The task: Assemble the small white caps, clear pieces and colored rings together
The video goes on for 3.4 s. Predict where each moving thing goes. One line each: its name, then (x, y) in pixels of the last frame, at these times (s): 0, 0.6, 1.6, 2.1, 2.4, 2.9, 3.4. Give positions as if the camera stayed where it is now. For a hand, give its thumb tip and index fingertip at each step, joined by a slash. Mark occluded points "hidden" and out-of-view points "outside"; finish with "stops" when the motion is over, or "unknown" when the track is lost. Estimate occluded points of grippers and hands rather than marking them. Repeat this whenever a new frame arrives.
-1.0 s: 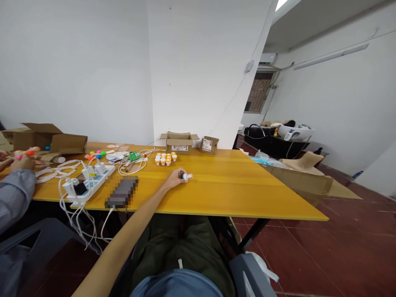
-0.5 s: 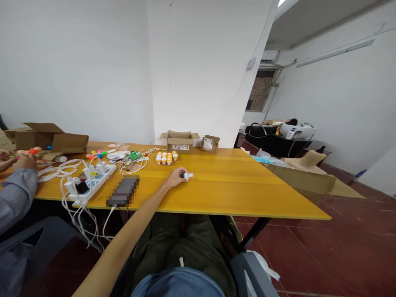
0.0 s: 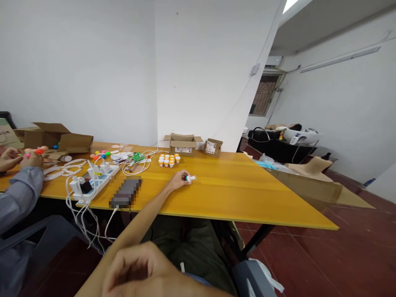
white cap assembly with blue ring: (189, 179) (187, 177) (183, 167) (178, 164) stops
left hand: (192, 185)/(189, 178) (191, 183)/(189, 178) (182, 173)/(180, 168) (175, 173)/(171, 167) (173, 172)/(165, 165) (170, 164)/(163, 154) (167, 157)/(166, 152)
right hand: outside (195, 186)/(185, 179) (182, 170)/(182, 167) (178, 168)/(179, 162) (177, 166)/(179, 163) (178, 154)/(177, 155) (172, 152)/(170, 153)

